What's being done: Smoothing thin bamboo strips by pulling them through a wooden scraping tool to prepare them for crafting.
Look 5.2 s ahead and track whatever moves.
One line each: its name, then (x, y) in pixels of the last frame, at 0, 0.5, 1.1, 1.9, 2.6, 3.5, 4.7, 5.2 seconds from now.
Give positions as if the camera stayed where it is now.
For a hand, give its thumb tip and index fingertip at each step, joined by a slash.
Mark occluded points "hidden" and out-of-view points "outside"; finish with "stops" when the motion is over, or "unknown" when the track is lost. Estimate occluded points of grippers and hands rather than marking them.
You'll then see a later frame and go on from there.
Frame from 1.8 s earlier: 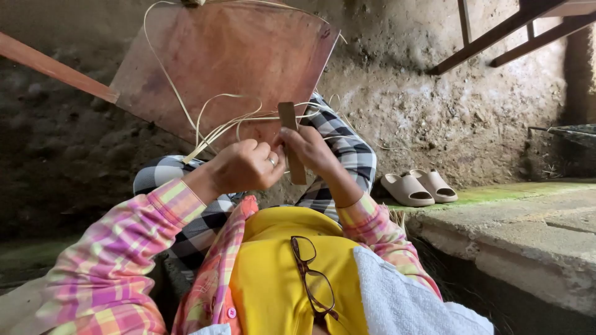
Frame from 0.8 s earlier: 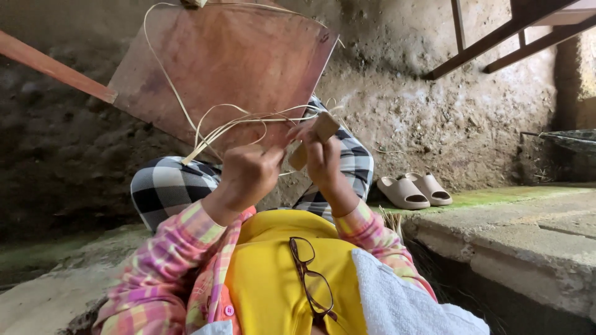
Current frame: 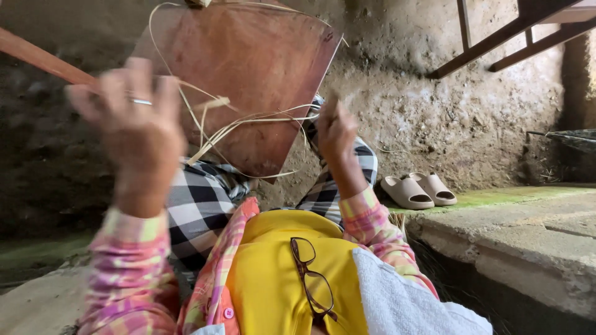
flat wooden scraping tool: (331, 114) (312, 128) (322, 128) (356, 114) (313, 132) (351, 117) (332, 112) (312, 125)
left hand: (167, 78)/(163, 81) (271, 151)/(274, 157) (304, 145)/(303, 136) (291, 171)/(283, 174) (290, 145)/(297, 143) (285, 135)/(274, 140) (219, 113)/(217, 110) (295, 157)/(286, 162)
right hand: (329, 101)/(322, 116) (306, 130)/(306, 128) (314, 127)/(301, 133) (353, 109)/(340, 121) (304, 119)/(293, 131) (349, 106)/(334, 105) (325, 104)/(330, 116) (303, 120)/(310, 131)

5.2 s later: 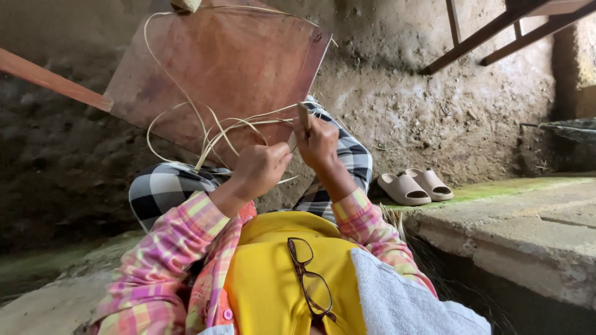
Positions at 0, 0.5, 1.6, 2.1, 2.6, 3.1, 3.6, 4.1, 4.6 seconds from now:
flat wooden scraping tool: (305, 125) (372, 102) (340, 143) (375, 110) (312, 127) (377, 103) (319, 137) (317, 109) (383, 109)
left hand: (290, 157)/(281, 162) (229, 162)/(232, 171) (302, 164)/(305, 167) (265, 166)/(264, 171) (280, 171)/(285, 168) (236, 249)/(240, 248) (279, 172)/(281, 177) (259, 176)/(270, 172) (226, 180)/(232, 173)
right hand: (296, 120)/(304, 130) (365, 99)/(365, 106) (330, 135)/(320, 139) (374, 97)/(349, 99) (306, 129)/(297, 138) (371, 96)/(365, 104) (311, 127)/(293, 149) (303, 115)/(304, 132) (377, 100)/(371, 104)

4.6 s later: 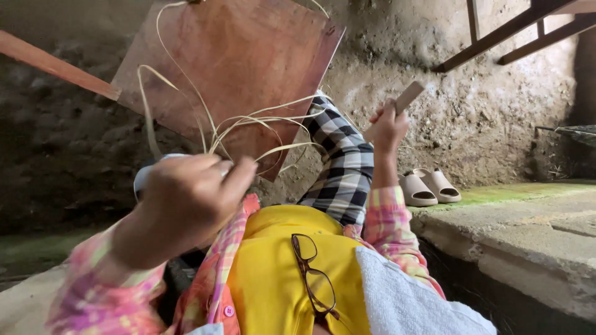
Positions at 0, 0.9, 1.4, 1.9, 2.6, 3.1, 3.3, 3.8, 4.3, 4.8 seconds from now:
flat wooden scraping tool: (395, 110) (385, 87) (333, 92) (356, 102) (331, 99) (358, 94) (393, 93) (307, 120) (359, 92) (312, 127)
bunch of thin pale bamboo strips: (239, 121) (248, 117) (248, 118) (268, 123) (285, 151) (264, 171) (249, 171) (251, 113) (220, 133) (231, 124)
left hand: (236, 175)/(242, 167) (190, 125)/(207, 125) (217, 46)/(219, 18) (294, 114)/(293, 119) (289, 155)/(279, 164) (251, 186)/(245, 194) (230, 171)/(232, 178) (292, 149)/(287, 155) (267, 143)/(269, 147) (282, 145)/(291, 149)
right hand: (389, 100)/(383, 104) (378, 82)/(368, 89) (331, 92)/(327, 100) (344, 103)/(339, 111) (319, 97)/(318, 115) (347, 96)/(351, 103) (384, 92)/(380, 101) (294, 112)/(288, 137) (347, 96)/(350, 104) (302, 116)/(287, 139)

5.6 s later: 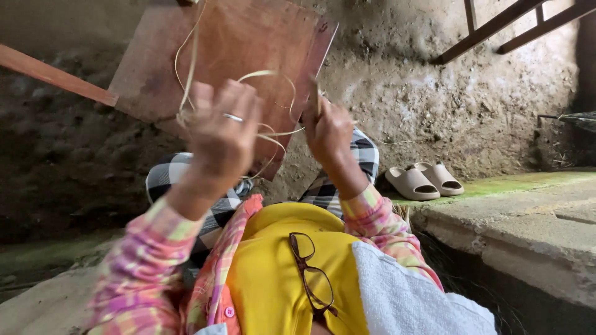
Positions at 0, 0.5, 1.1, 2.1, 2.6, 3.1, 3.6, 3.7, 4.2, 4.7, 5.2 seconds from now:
flat wooden scraping tool: (315, 107) (306, 126) (365, 89) (430, 83) (314, 121) (332, 105) (293, 131) (303, 114) (367, 97) (330, 113) (368, 102)
bunch of thin pale bamboo strips: (251, 116) (236, 89) (234, 98) (240, 98) (240, 95) (237, 98) stops
left hand: (256, 112)/(254, 101) (299, 151)/(290, 164) (257, 201)/(250, 218) (283, 186)/(288, 195) (279, 161)/(281, 163) (198, 125)/(195, 119) (283, 159)/(276, 167) (281, 166)/(270, 174) (252, 140)/(261, 144) (295, 152)/(297, 158) (263, 159)/(261, 165)
right hand: (308, 103)/(314, 114) (295, 128)/(303, 136) (358, 88)/(353, 97) (428, 72)/(407, 83) (304, 125)/(294, 143) (331, 103)/(324, 113) (286, 132)/(292, 141) (300, 118)/(305, 123) (358, 92)/(345, 93) (322, 107)/(307, 121) (358, 96)/(346, 102)

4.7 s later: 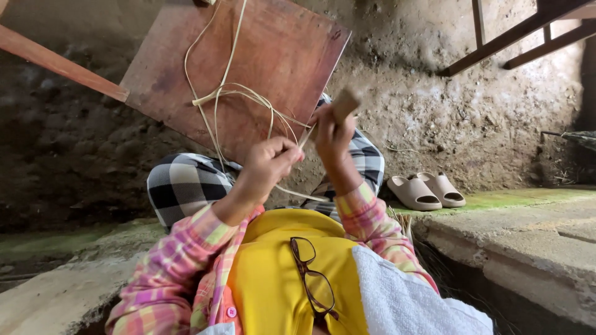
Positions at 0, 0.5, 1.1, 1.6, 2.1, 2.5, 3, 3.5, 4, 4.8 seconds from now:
flat wooden scraping tool: (337, 114) (374, 105) (350, 96) (304, 117) (346, 97) (384, 114) (354, 108) (392, 121) (343, 138) (327, 114)
left hand: (301, 151)/(303, 157) (268, 156)/(266, 162) (229, 141)/(229, 148) (290, 145)/(285, 152) (265, 187)/(265, 196) (267, 136)/(277, 134) (298, 171)/(300, 176) (249, 167)/(253, 160) (308, 158)/(306, 160) (187, 35)/(187, 0)
right hand: (330, 107)/(314, 120) (365, 98)/(353, 103) (335, 102)/(333, 110) (292, 118)/(302, 132) (334, 99)/(333, 111) (385, 103)/(364, 105) (350, 102)/(337, 105) (392, 114)/(380, 120) (336, 135)/(317, 147) (323, 112)/(316, 117)

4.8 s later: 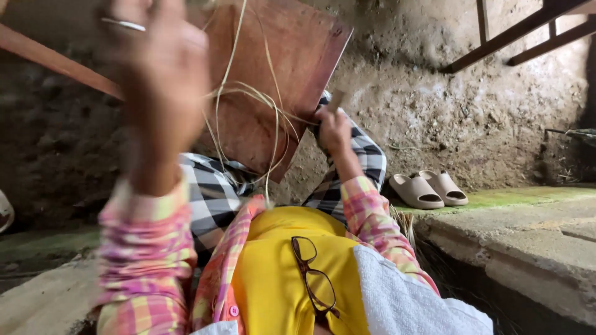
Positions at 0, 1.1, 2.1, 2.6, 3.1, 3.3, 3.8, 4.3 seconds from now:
flat wooden scraping tool: (331, 112) (402, 101) (381, 100) (316, 107) (378, 107) (332, 135) (365, 102) (324, 118)
bunch of thin pale bamboo strips: (251, 94) (233, 150) (200, 116) (236, 117) (203, 118) (229, 121) (212, 118) (171, 134)
left hand: (190, 32)/outside (254, 140)/(250, 148) (254, 136)/(258, 139) (279, 144)/(287, 146) (253, 136)/(258, 135) (286, 134)/(288, 138) (250, 135)/(253, 135) (308, 145)/(304, 150)
right hand: (326, 110)/(319, 114) (390, 102)/(383, 106) (372, 101)/(369, 113) (308, 117)/(303, 133) (373, 101)/(358, 102) (332, 125)/(309, 129) (357, 102)/(351, 109) (315, 117)/(316, 128)

